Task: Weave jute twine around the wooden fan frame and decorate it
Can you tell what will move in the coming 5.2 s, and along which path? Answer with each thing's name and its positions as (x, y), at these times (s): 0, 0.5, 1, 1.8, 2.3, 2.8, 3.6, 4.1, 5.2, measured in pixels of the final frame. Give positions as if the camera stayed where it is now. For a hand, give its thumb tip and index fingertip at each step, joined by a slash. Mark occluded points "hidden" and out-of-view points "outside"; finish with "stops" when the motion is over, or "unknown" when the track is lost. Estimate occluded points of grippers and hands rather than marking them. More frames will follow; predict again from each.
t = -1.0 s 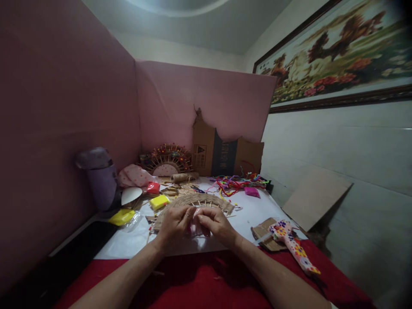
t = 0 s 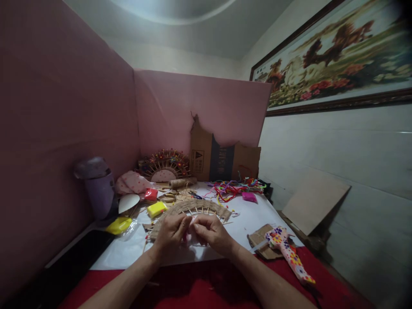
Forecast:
magenta clay packet in clear plastic wrapper: (189, 231) (192, 220) (195, 210) (189, 218) (188, 211) (186, 220) (185, 224) (184, 223) (180, 219)
left hand: (190, 218)/(184, 233) (190, 218)/(187, 234) (195, 226)/(192, 235) (192, 225)/(190, 236) (191, 228)/(192, 238) (184, 208)/(181, 201) (190, 216)/(189, 216) (190, 213)/(187, 216) (186, 207)/(182, 210)
right hand: (193, 226)/(196, 237) (190, 223)/(194, 231) (197, 227)/(192, 228) (203, 223)/(198, 221) (198, 226)/(189, 210) (196, 215)/(197, 217) (193, 223)/(195, 226) (193, 222)/(194, 224) (207, 201)/(209, 207)

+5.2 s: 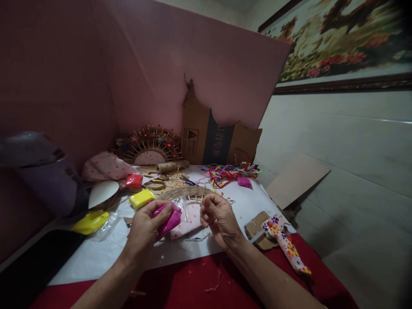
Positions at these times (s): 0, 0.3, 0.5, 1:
magenta clay packet in clear plastic wrapper: (169, 219) (168, 219) (165, 217) (182, 248)
left hand: (178, 205)/(172, 206) (177, 205)/(171, 206) (171, 199)/(166, 205) (197, 225)/(186, 235)
right hand: (204, 198)/(206, 203) (207, 195)/(204, 197) (214, 190)/(216, 193) (204, 181)/(204, 183)

